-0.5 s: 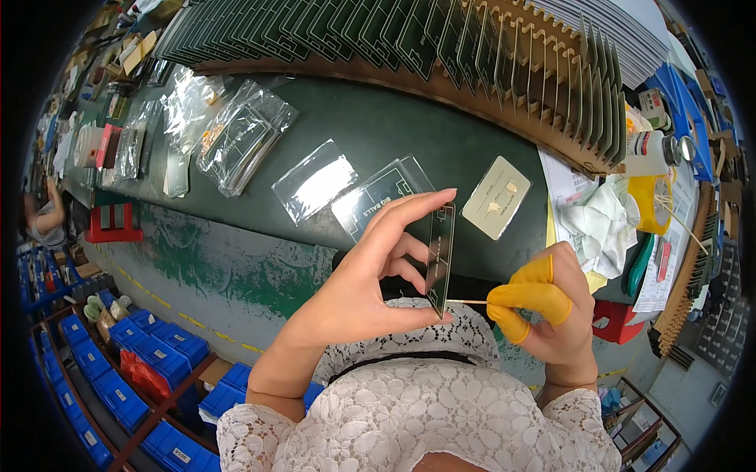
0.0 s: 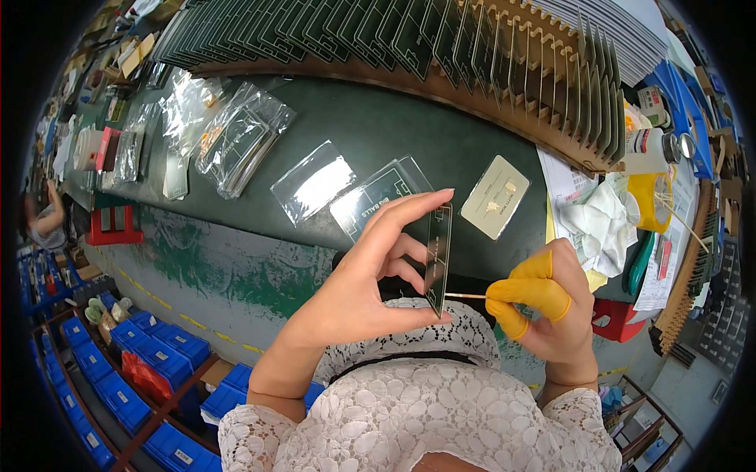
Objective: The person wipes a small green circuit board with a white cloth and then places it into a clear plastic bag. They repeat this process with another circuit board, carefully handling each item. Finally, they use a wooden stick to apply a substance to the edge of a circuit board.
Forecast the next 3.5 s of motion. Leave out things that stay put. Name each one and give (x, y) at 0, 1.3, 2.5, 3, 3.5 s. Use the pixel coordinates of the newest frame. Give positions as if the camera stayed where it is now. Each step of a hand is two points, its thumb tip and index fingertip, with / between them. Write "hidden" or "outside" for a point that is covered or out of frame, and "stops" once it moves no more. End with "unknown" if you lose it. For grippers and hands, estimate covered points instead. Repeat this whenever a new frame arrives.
thin wooden stick: (470, 296) (507, 217) (478, 293) (473, 295) (470, 292)
left hand: (440, 323)/(441, 197) (435, 315)/(429, 187) (434, 303)/(433, 191) (437, 307)/(438, 195) (437, 309)/(440, 197)
right hand: (487, 304)/(502, 285) (524, 236)/(531, 224) (492, 301)/(508, 282) (489, 304)/(503, 284) (488, 301)/(501, 281)

